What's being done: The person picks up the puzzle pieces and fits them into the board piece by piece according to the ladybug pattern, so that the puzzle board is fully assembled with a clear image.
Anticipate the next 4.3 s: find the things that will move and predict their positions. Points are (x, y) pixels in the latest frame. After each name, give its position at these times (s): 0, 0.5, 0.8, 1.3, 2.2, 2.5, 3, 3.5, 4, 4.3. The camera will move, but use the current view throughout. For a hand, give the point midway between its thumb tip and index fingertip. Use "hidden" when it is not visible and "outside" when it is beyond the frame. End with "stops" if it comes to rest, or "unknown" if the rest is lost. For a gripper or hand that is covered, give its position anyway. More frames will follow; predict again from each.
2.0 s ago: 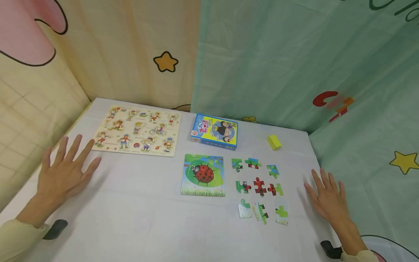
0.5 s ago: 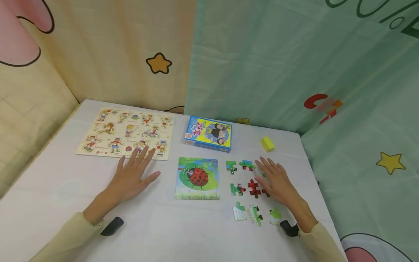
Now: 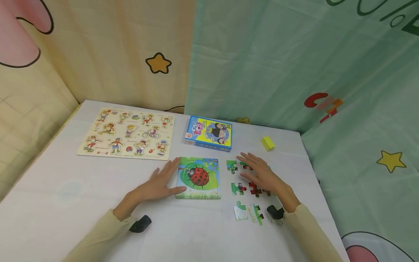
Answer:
green corner puzzle piece with ladybug antennae: (232, 166) (232, 166) (232, 166) (231, 167) (220, 166) (210, 167) (196, 167) (187, 164) stops
left hand: (180, 174) (179, 182) stops
right hand: (238, 167) (232, 167) (232, 168) (232, 168) (220, 168) (211, 169) (198, 169) (191, 169) stops

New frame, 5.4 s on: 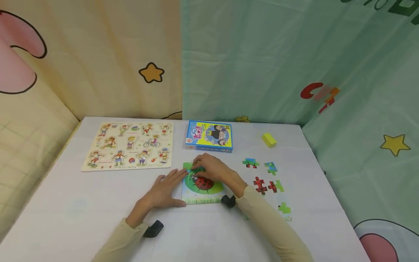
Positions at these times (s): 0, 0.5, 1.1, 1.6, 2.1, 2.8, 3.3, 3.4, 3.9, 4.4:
blue, green and red edge puzzle piece: (251, 163) (251, 163) (251, 163) (251, 163) (251, 162) (251, 162) (251, 162) (251, 162) (248, 162) (241, 161)
right hand: (191, 175) (190, 174) (195, 170) (214, 162) (231, 163) (247, 165) (250, 165) (249, 165) (248, 164) (241, 165)

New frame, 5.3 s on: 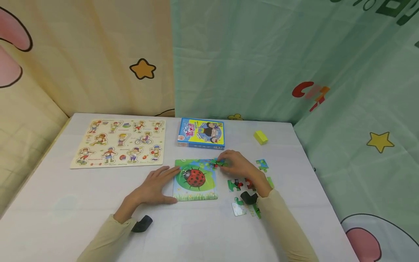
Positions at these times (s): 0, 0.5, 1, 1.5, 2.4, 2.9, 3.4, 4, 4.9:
blue, green and red edge puzzle piece: (218, 163) (209, 165) (199, 166) (196, 166) stops
right hand: (217, 166) (208, 168) (198, 171) (194, 171) (192, 171) (193, 171) (196, 171) (225, 163) (263, 165)

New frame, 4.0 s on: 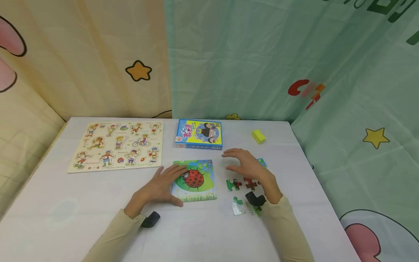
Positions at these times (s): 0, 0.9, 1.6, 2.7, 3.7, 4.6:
blue and green corner puzzle piece: (261, 162) (261, 162) (260, 163) (257, 160) (222, 162) (205, 167)
right hand: (223, 163) (262, 163) (263, 163) (260, 160) (224, 163) (208, 168)

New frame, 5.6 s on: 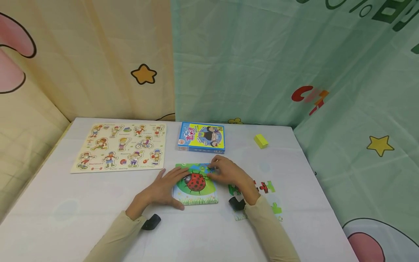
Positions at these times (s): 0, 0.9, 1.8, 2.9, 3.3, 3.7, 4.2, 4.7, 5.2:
green edge puzzle piece with ladybug head: (233, 189) (233, 189) (233, 189) (233, 189) (233, 189) (235, 188) (235, 188) (229, 186) (206, 187)
right hand: (206, 173) (202, 173) (202, 174) (220, 183) (232, 191) (234, 190) (234, 190) (228, 190) (208, 190)

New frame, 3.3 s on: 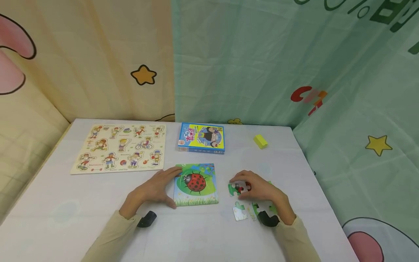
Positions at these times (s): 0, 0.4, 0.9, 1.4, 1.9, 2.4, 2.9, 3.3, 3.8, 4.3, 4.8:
green edge puzzle piece with ladybug head: (236, 188) (235, 188) (235, 188) (229, 186) (206, 187) (186, 184) (183, 181) stops
right hand: (232, 192) (234, 190) (234, 190) (228, 191) (208, 190) (186, 186) (183, 186) (183, 187) (183, 187) (185, 187) (207, 180)

